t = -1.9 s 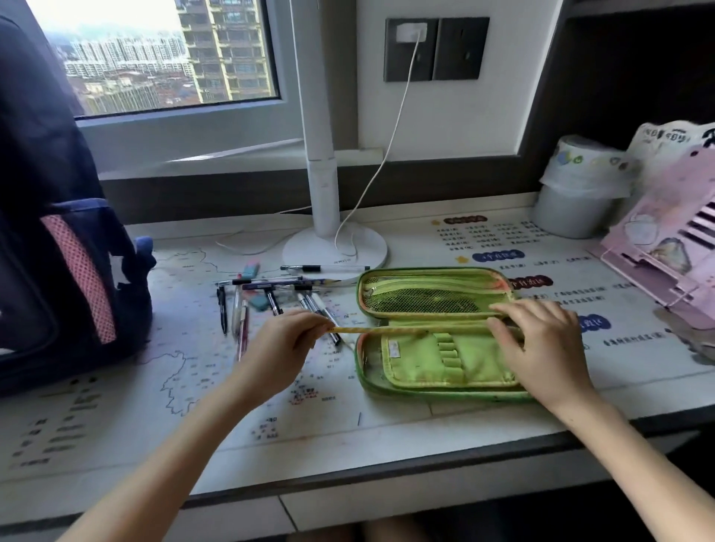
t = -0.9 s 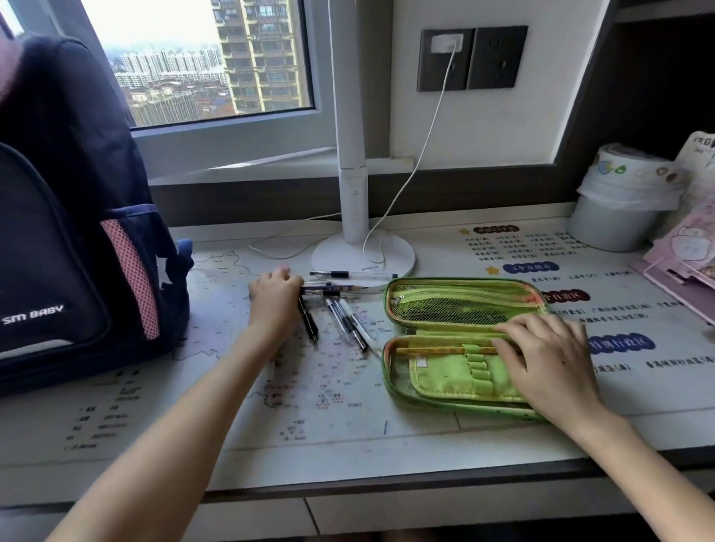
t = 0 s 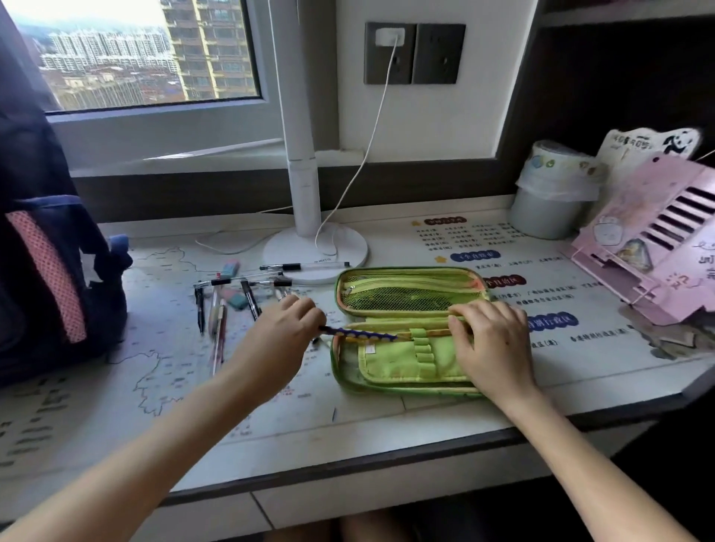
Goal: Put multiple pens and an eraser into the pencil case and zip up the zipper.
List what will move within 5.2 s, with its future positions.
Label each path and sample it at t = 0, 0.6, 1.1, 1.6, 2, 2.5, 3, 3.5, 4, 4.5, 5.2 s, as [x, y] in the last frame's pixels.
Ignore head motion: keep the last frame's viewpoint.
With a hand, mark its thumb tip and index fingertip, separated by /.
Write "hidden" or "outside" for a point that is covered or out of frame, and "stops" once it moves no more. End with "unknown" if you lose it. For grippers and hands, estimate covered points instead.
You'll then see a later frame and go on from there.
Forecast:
blue dotted pencil: [357, 334] [404, 339] stops
pink-red pen: [219, 339] [219, 339] [229, 331] [238, 323] [362, 338] [381, 344] [374, 349] [384, 350] [394, 352] stops
clear pen with black cap: [218, 282] [218, 282] [218, 282] [218, 282] [218, 282] [218, 282] [218, 282] [218, 282] [218, 282] [218, 282] [244, 261]
left hand: [307, 336]/[318, 328] [376, 338]/[376, 332] [247, 309]/[223, 302] [248, 325]/[249, 323] [357, 331]/[368, 327] [367, 349]/[386, 342] [353, 337]/[365, 338] [371, 369]/[385, 365] [327, 316]/[320, 323] [209, 294]/[193, 307] [214, 282]/[220, 276]
right hand: [452, 314]/[450, 312] [447, 318]/[449, 318] [443, 322]/[446, 318] [442, 322]/[447, 317] [444, 321]/[447, 320] [447, 319]/[446, 321] [447, 320]/[446, 321] [446, 320]/[446, 321] [427, 313]/[425, 312] [262, 322]/[278, 323] [329, 313]/[331, 309]

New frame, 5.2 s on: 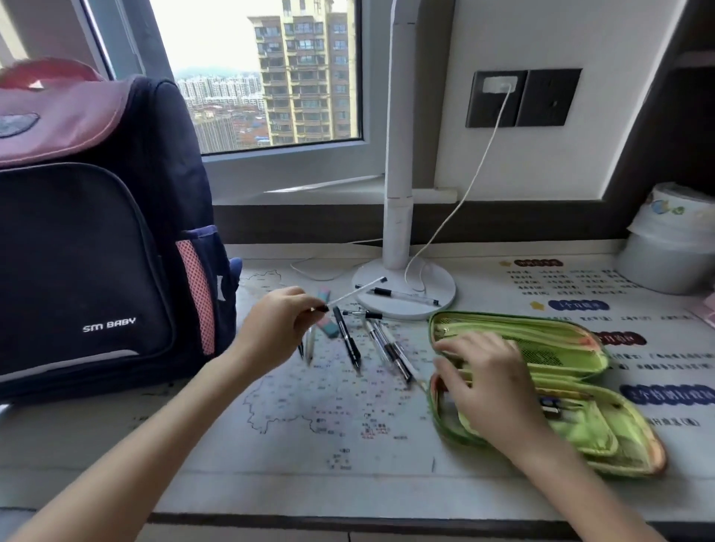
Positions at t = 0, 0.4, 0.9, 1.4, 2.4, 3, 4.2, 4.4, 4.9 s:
clear pen with black cap: [350, 294] [483, 418] [514, 406] [543, 426] [573, 430] stops
slim black pen: [301, 332] [301, 332] [301, 332] [301, 332] [322, 310] [544, 408] hidden hidden hidden
thick black click pen: [347, 339] [347, 339] [347, 339] [347, 339] [347, 339] [347, 339] [352, 334] [347, 332] [339, 356]
left hand: [320, 310]/[324, 305] [426, 411]/[443, 404] [431, 403]/[445, 394] [481, 412]/[477, 386] [326, 317]/[324, 326] [491, 400]/[496, 396] [353, 335]/[340, 342] [357, 338]/[333, 332] [342, 364]/[334, 363]
right hand: [433, 355]/[432, 351] [596, 396]/[592, 392] [600, 397]/[590, 388] [587, 386]/[583, 379] [448, 371]/[446, 373] [562, 411]/[553, 409] [416, 345]/[417, 345] [377, 349]/[398, 345] [373, 366]/[388, 358]

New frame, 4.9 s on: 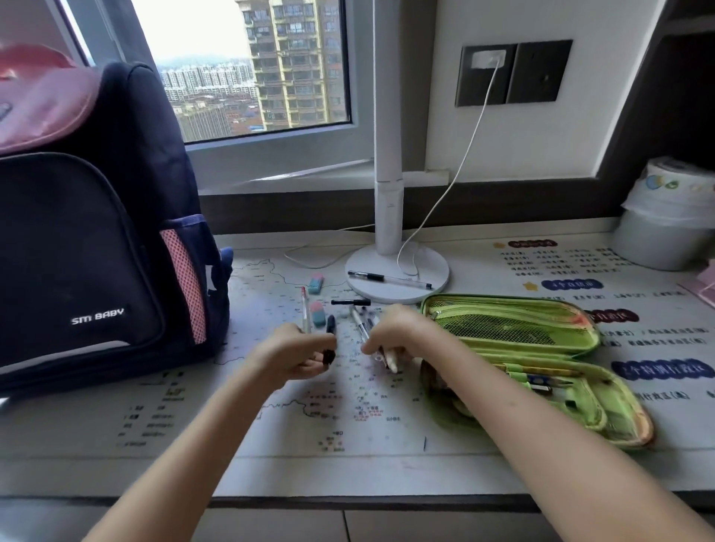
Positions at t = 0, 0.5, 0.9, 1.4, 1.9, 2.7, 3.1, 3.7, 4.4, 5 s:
thick black click pen: [330, 341] [419, 348] [505, 416] [523, 424] [523, 424] [523, 424] hidden hidden hidden hidden
bunch of clear and white pens: [378, 339] [529, 347] [612, 353] [510, 393] [496, 391] [481, 401] stops
white pen with red tip: [305, 311] [305, 311] [305, 311] [305, 311] [305, 311] [305, 311] [307, 307] [291, 301] [520, 369] [513, 366]
clear pen with black cap: [366, 303] [366, 303] [366, 303] [366, 303] [366, 303] [366, 303] [355, 313] [370, 269] [566, 275] [497, 341]
clear pen with black cap: [389, 279] [389, 279] [389, 279] [389, 279] [389, 279] [389, 279] [389, 279] [373, 265] [556, 269] [495, 340]
left hand: [334, 350]/[326, 348] [404, 375]/[402, 368] [473, 403]/[483, 392] [443, 398]/[447, 400] [440, 357]/[448, 355] [345, 317]/[343, 324] [318, 312]/[300, 332] [292, 330]/[287, 339] [472, 354]/[480, 354] [400, 334]/[411, 333]
right hand: [366, 350]/[380, 342] [511, 370]/[533, 376] [603, 384]/[644, 396] [535, 414]/[571, 404] [499, 402]/[510, 389] [440, 325]/[430, 324] [367, 307]/[366, 308] [391, 268]/[380, 267] [574, 291]/[564, 276] [490, 341]/[475, 330]

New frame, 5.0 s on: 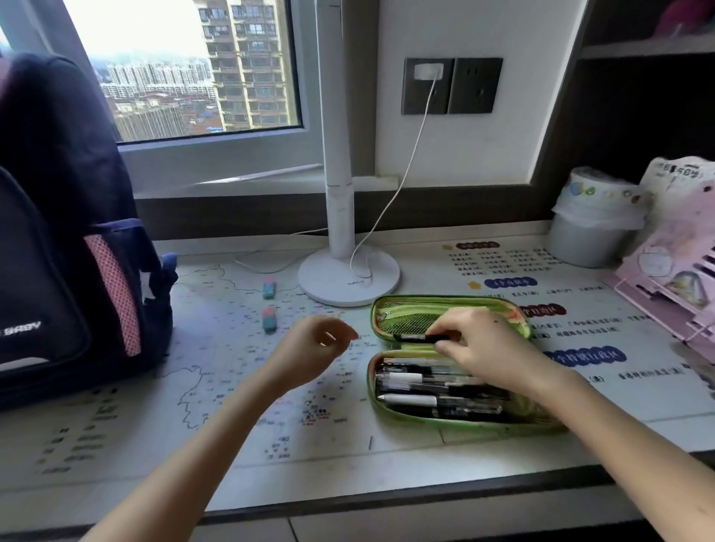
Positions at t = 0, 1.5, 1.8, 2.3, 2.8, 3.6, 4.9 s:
green pencil case: [458, 364] [458, 364] [458, 364] [458, 364] [458, 364] [455, 359] [372, 364]
pink and blue eraser: [269, 318] [240, 310] [228, 296] [308, 295] [518, 353] [510, 391] hidden
pink and blue eraser: [269, 288] [269, 287] [337, 301] [502, 335] [537, 389] [537, 389] hidden
left hand: [347, 336]/[359, 334] [244, 295]/[244, 312] [228, 288]/[228, 300] [317, 293]/[308, 299] [536, 345]/[523, 327] [369, 311]/[372, 320] [325, 380]/[331, 361]
right hand: [430, 339]/[418, 328] [269, 281]/[272, 275] [273, 286]/[276, 282] [491, 334]/[493, 325] [546, 357]/[558, 368] [495, 309]/[500, 319] [351, 417]/[332, 328]

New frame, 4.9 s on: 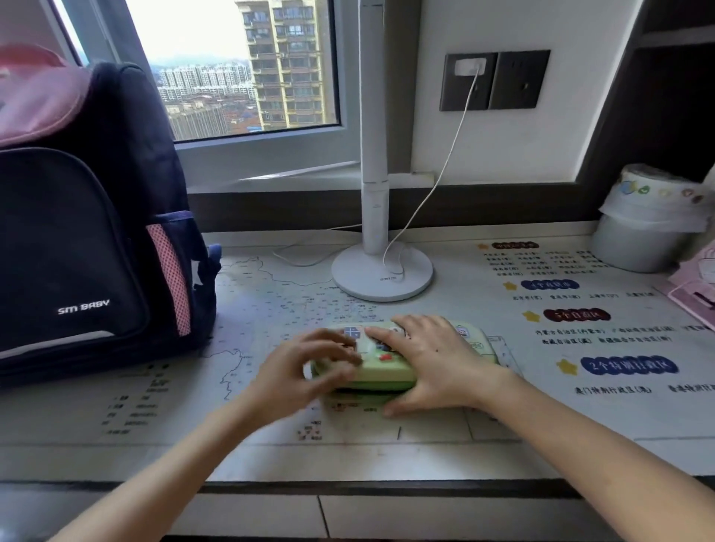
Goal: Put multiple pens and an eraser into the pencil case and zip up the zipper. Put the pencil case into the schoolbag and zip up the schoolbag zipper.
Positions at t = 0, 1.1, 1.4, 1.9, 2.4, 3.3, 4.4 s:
green pencil case: [402, 356] [395, 361] [397, 365] [412, 368] [414, 362] [421, 363] hidden
navy and pink schoolbag: [98, 218] [98, 218] [98, 218] [98, 218] [98, 218] [98, 218] [10, 245]
left hand: [357, 368]/[362, 352] [299, 364]/[300, 366] [375, 404]/[373, 422] [382, 333]/[390, 323] [389, 338]/[398, 322] [376, 324]/[374, 306] [55, 166]/[27, 140]
right hand: [380, 407]/[364, 321] [379, 403]/[366, 324] [377, 401]/[365, 323] [373, 418]/[398, 423] [506, 416]/[510, 426] [423, 403]/[420, 323] [108, 92]/[50, 74]

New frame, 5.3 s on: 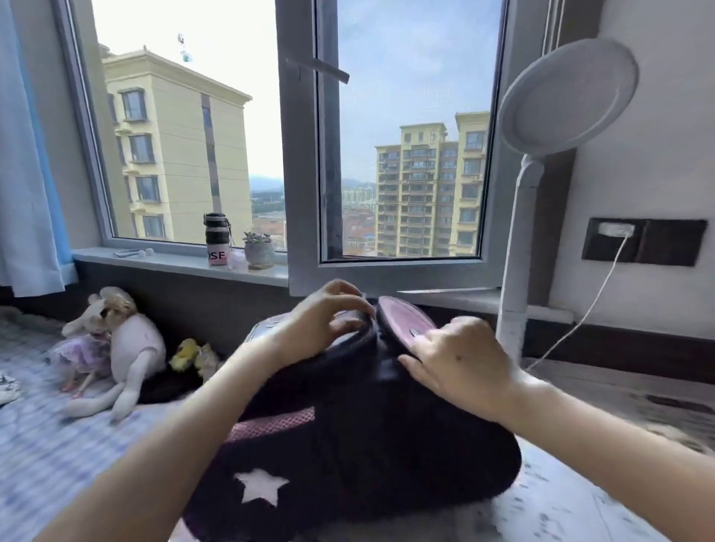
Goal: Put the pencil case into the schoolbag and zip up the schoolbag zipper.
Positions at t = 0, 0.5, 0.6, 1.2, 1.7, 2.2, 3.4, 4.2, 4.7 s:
green pencil case: hidden [687, 415] [687, 415] [687, 415] [687, 415] [687, 415] [687, 415] [687, 415] outside
navy and pink schoolbag: [352, 425] [448, 456] [451, 448] [434, 437] [429, 419] [428, 433] [459, 451] [445, 460] [458, 459]
left hand: [363, 328]/[376, 318] [479, 380]/[462, 378] [479, 406]/[457, 372] [443, 386]/[450, 379] [416, 392]/[447, 377] [389, 403]/[414, 385] [469, 355]/[458, 356] [448, 326]/[436, 329] [453, 342]/[457, 348]
right hand: [407, 360]/[432, 361] [483, 461]/[531, 487] [464, 457]/[533, 495] [478, 355]/[442, 342] [451, 345]/[430, 334] [444, 344]/[440, 343] [488, 346]/[492, 353] [589, 422]/[583, 417] [701, 506]/outside

